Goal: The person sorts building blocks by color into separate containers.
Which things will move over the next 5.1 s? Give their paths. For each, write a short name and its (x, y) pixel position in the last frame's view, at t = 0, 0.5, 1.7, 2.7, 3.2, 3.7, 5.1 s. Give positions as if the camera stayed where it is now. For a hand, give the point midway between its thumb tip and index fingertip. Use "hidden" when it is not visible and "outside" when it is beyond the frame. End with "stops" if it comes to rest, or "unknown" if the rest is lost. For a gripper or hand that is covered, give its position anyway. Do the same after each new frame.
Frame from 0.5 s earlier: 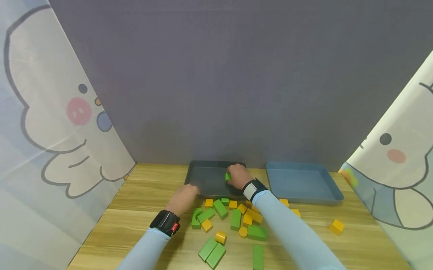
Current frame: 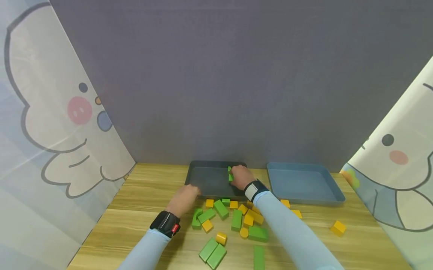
green rectangular block: (259, 258) (259, 258) (259, 258) (259, 258) (256, 256) (255, 256) (234, 185)
right hand: (230, 182) (232, 182) (245, 189) (253, 261) (252, 262) (252, 262) (233, 190)

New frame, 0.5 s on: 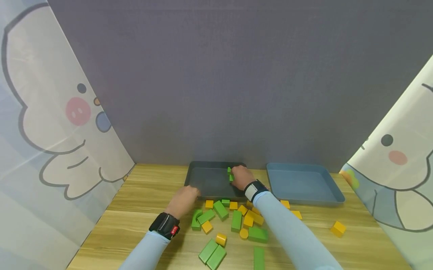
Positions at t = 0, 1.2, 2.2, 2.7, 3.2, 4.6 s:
green rectangular block: (259, 259) (259, 259) (259, 259) (256, 258) (255, 257) (234, 186)
right hand: (232, 182) (244, 190) (252, 262) (252, 263) (252, 264) (232, 190)

